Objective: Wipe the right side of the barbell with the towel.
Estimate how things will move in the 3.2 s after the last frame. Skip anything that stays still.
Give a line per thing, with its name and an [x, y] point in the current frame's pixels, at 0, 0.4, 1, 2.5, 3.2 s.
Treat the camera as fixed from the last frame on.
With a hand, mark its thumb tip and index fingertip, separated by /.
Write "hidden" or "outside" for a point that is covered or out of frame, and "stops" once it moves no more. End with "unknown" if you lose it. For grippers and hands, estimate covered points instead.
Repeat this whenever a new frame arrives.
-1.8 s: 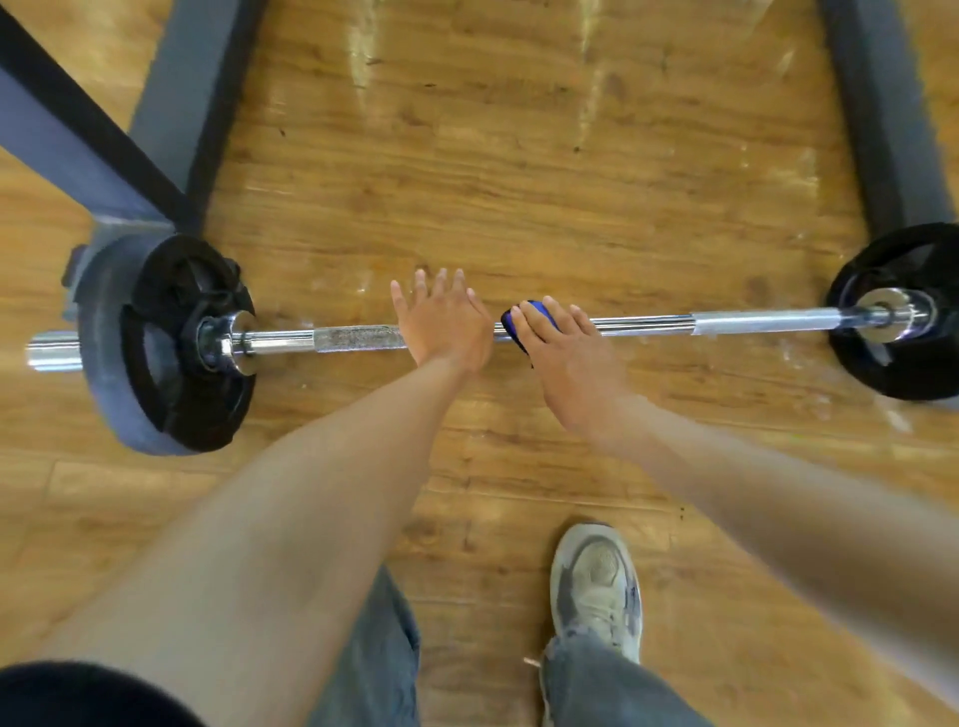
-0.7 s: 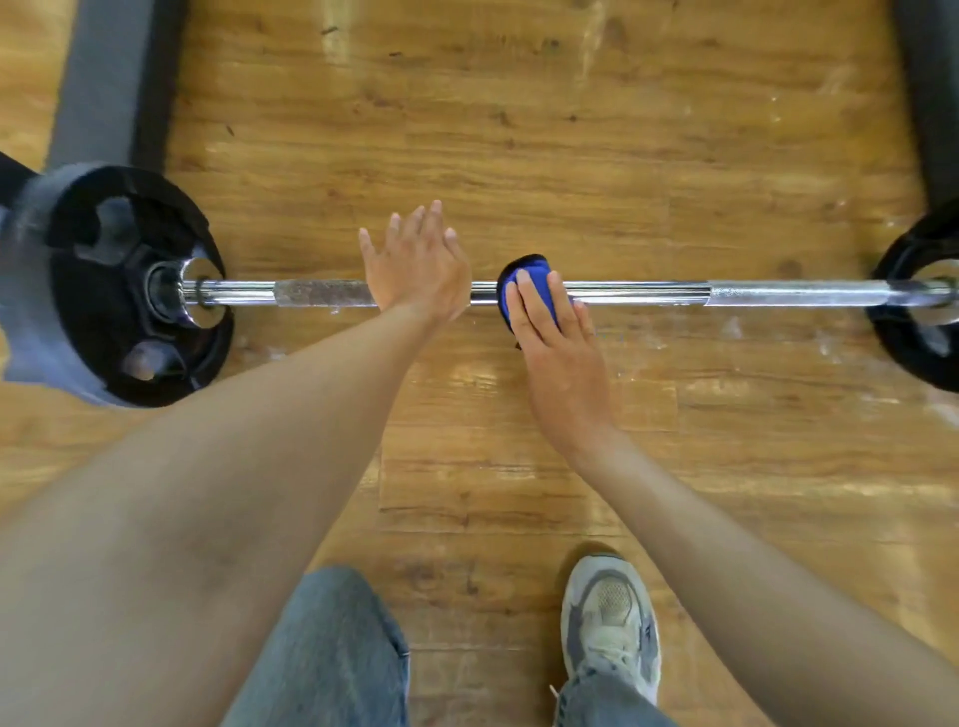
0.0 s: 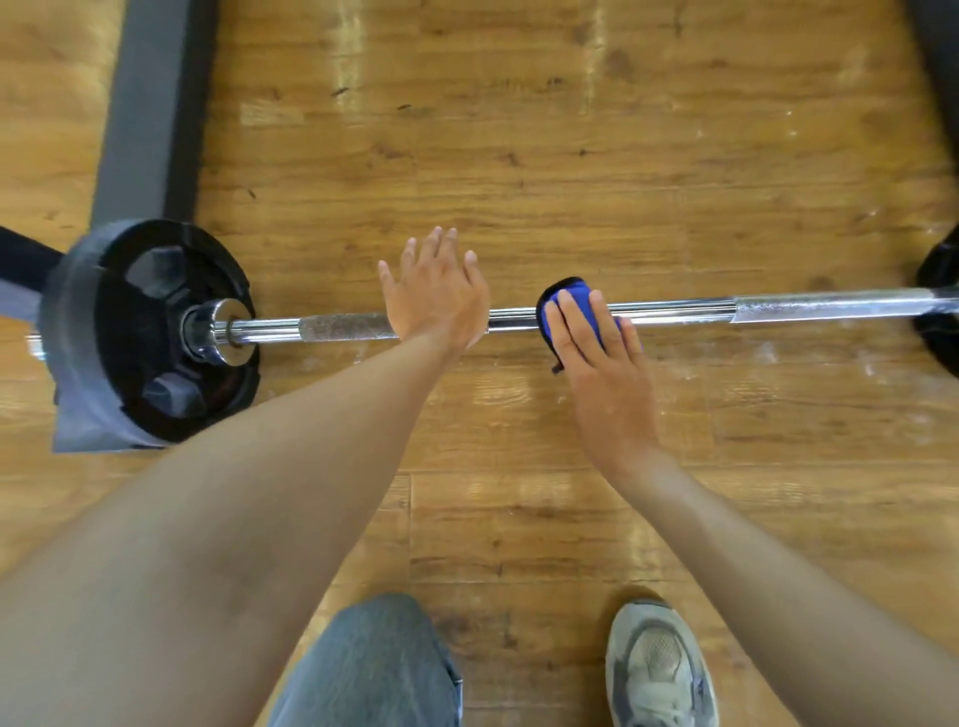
barbell with black plates: [602, 315] [601, 315] [599, 311] [612, 459] [597, 501]
small blue towel with black trim: [571, 315] [675, 309] [695, 312] [677, 475] [631, 509]
left hand: [465, 254]/[446, 229] [464, 254]/[448, 234] [470, 253]/[452, 239] [477, 429]/[464, 396] [481, 471]/[461, 428]
right hand: [594, 364]/[565, 301] [672, 379]/[668, 285] [692, 366]/[700, 282] [667, 496]/[672, 434] [670, 531]/[609, 484]

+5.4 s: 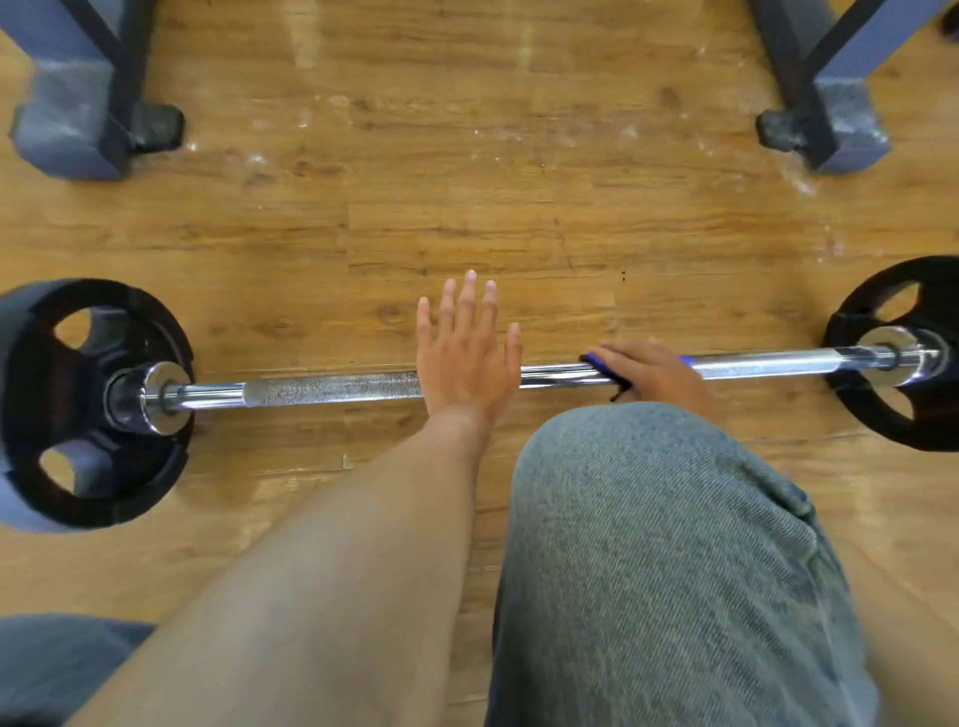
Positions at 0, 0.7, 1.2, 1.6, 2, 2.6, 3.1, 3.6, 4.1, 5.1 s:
barbell with black plates: [551, 375] [551, 288] [542, 203] [541, 166] [538, 143] [544, 116] [542, 116] [534, 125] [540, 142] [540, 209]
small blue towel with black trim: [622, 367] [605, 282] [613, 194] [558, 154] [572, 128] [612, 94] [629, 97] [661, 102] [655, 129] [677, 205]
left hand: [509, 323]/[484, 285] [530, 242]/[516, 218] [530, 154]/[521, 133] [524, 107]/[516, 84] [523, 86]/[515, 70] [518, 54]/[513, 46] [517, 52]/[509, 46] [519, 61]/[511, 63] [530, 75]/[513, 93] [540, 161]/[509, 168]
right hand: [612, 386]/[599, 337] [622, 320]/[588, 268] [617, 241]/[612, 168] [593, 201]/[557, 144] [584, 176]/[570, 107] [615, 134]/[599, 78] [659, 144]/[626, 87] [688, 132]/[659, 79] [673, 176]/[653, 115] [708, 231]/[675, 187]

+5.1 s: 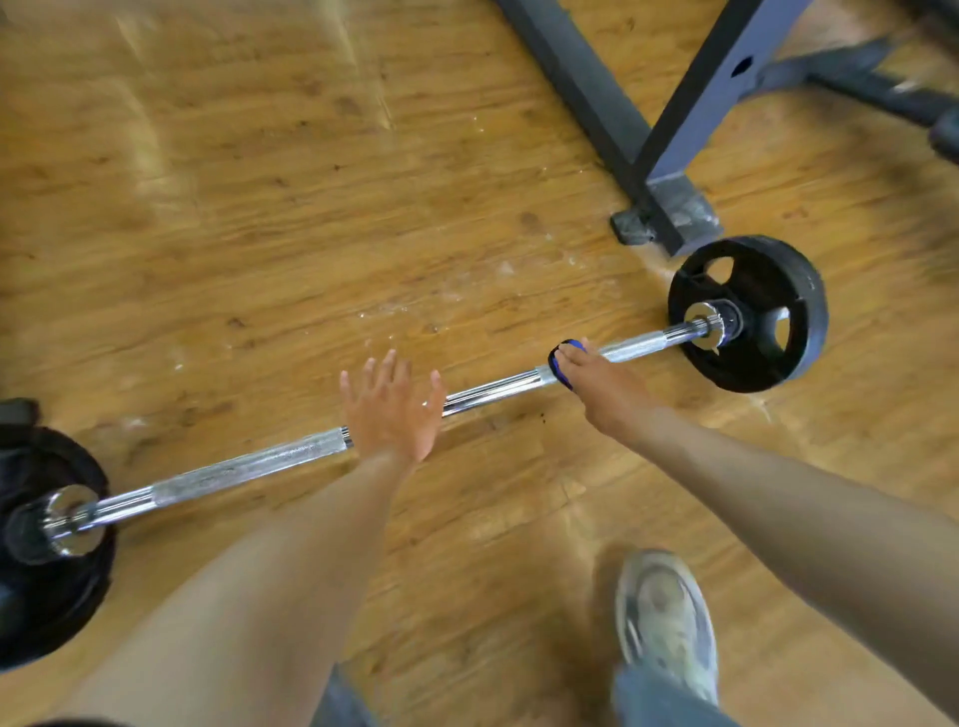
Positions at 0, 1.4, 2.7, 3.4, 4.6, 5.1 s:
barbell with black plates: [447, 405] [507, 585] [541, 679] [505, 567] [419, 357] [403, 321]
small blue towel with black trim: [569, 363] [655, 507] [717, 581] [662, 493] [543, 317] [542, 276]
left hand: [433, 373]/[404, 365] [506, 571]/[458, 523] [605, 592]/[570, 546] [576, 509]/[543, 470] [481, 299]/[461, 279] [465, 262]/[445, 247]
right hand: [604, 384]/[562, 344] [683, 548]/[648, 497] [724, 627]/[693, 573] [656, 526]/[638, 472] [563, 361]/[539, 302] [576, 318]/[542, 265]

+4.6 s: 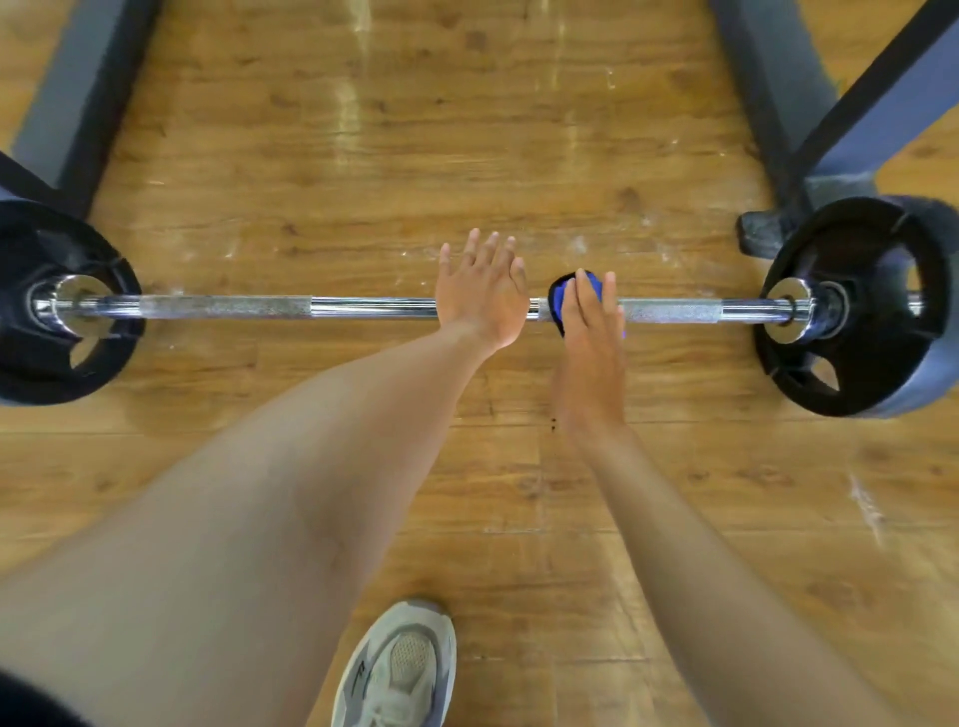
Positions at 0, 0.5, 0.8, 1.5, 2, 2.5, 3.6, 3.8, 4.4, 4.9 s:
barbell with black plates: [427, 309] [429, 268] [432, 251] [430, 249] [425, 293] [417, 366] [403, 583] [401, 641] [394, 722] [397, 616]
small blue towel with black trim: [580, 303] [600, 256] [603, 239] [612, 238] [664, 289] [634, 366] [708, 579] [749, 629] [744, 713] [735, 602]
left hand: [512, 262]/[504, 237] [512, 217]/[502, 198] [513, 198]/[503, 181] [515, 197]/[506, 183] [513, 245]/[502, 237] [517, 327]/[504, 316] [547, 580]/[501, 499] [565, 598]/[517, 513] [635, 678]/[599, 587] [631, 597]/[590, 516]
right hand: [590, 365]/[580, 283] [627, 319]/[602, 241] [618, 303]/[600, 222] [608, 307]/[617, 225] [660, 347]/[665, 274] [663, 425]/[639, 351] [716, 652]/[710, 561] [762, 722]/[751, 610] outside/[752, 698] [743, 670]/[743, 583]

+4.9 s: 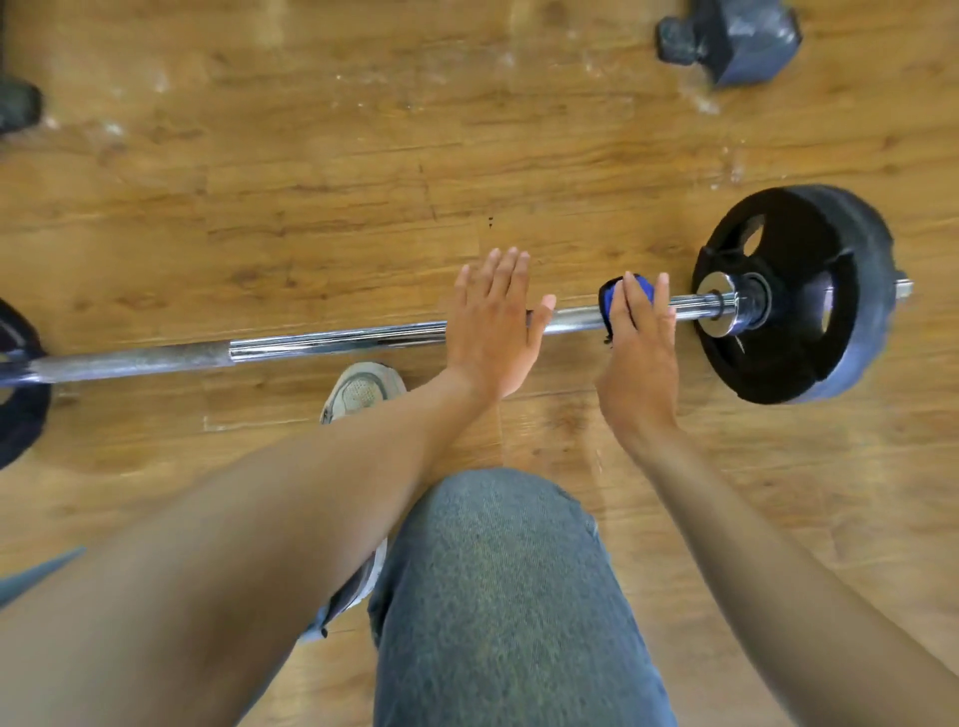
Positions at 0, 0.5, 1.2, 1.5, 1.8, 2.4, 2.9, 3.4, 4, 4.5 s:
barbell with black plates: [360, 339] [351, 263] [338, 153] [331, 108] [328, 71] [326, 55] [321, 46] stops
small blue towel with black trim: [628, 304] [567, 227] [549, 115] [531, 72] [512, 34] [511, 12] outside outside outside outside
left hand: [544, 295]/[516, 260] [527, 197]/[504, 181] [495, 76]/[474, 83] [486, 41]/[476, 40] [476, 2]/[467, 2] outside outside outside outside outside
right hand: [635, 356]/[633, 285] [599, 280]/[569, 214] [576, 177]/[551, 96] [559, 136]/[526, 58] [551, 90]/[513, 22] [544, 78]/outside [553, 58]/outside [527, 50]/outside [532, 43]/outside [574, 44]/outside

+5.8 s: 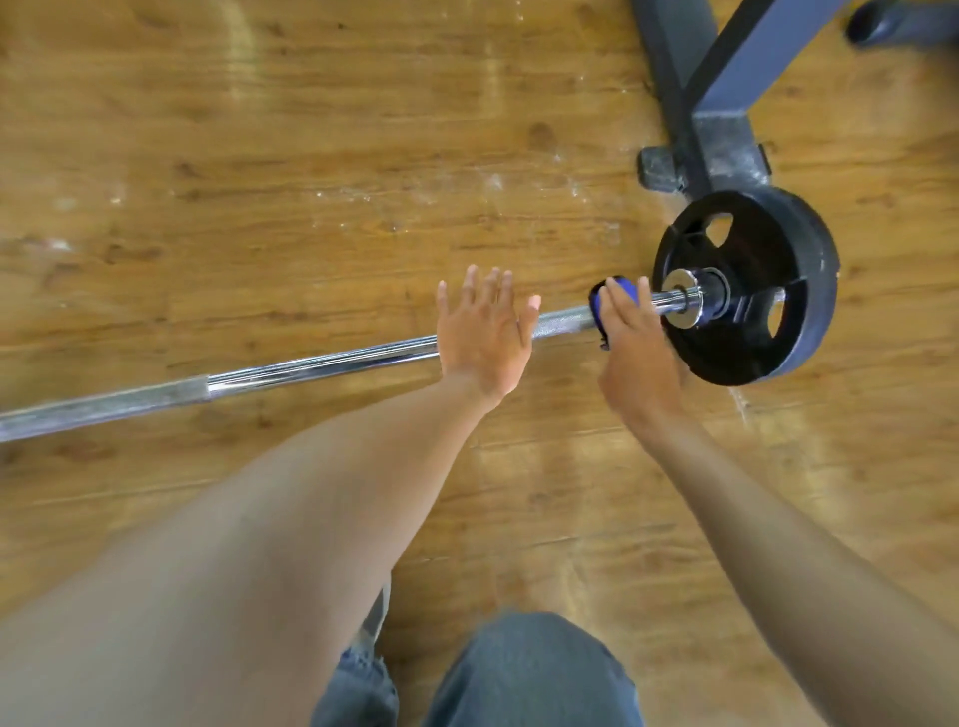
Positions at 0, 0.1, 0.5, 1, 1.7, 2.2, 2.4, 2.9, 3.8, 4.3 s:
barbell with black plates: [333, 364] [336, 384] [348, 463] [354, 497] [339, 427] [333, 380] [334, 366] [334, 324] [344, 260] [342, 226]
small blue towel with black trim: [616, 306] [603, 327] [670, 385] [684, 396] [646, 339] [652, 343] [652, 343] [659, 345] [653, 272] [648, 225]
left hand: [529, 298]/[503, 274] [534, 321]/[508, 291] [557, 405]/[529, 363] [567, 441]/[539, 391] [552, 362]/[518, 316] [549, 337]/[515, 298] [549, 327]/[514, 304] [551, 293]/[518, 286] [601, 234]/[577, 209] [605, 195]/[569, 196]
right hand: [631, 355]/[613, 286] [629, 375]/[602, 312] [686, 444]/[673, 371] [697, 438]/[685, 369] [663, 374]/[636, 334] [661, 395]/[647, 321] [668, 388]/[661, 313] [647, 399]/[662, 321] [650, 325]/[655, 246] [656, 272]/[647, 201]

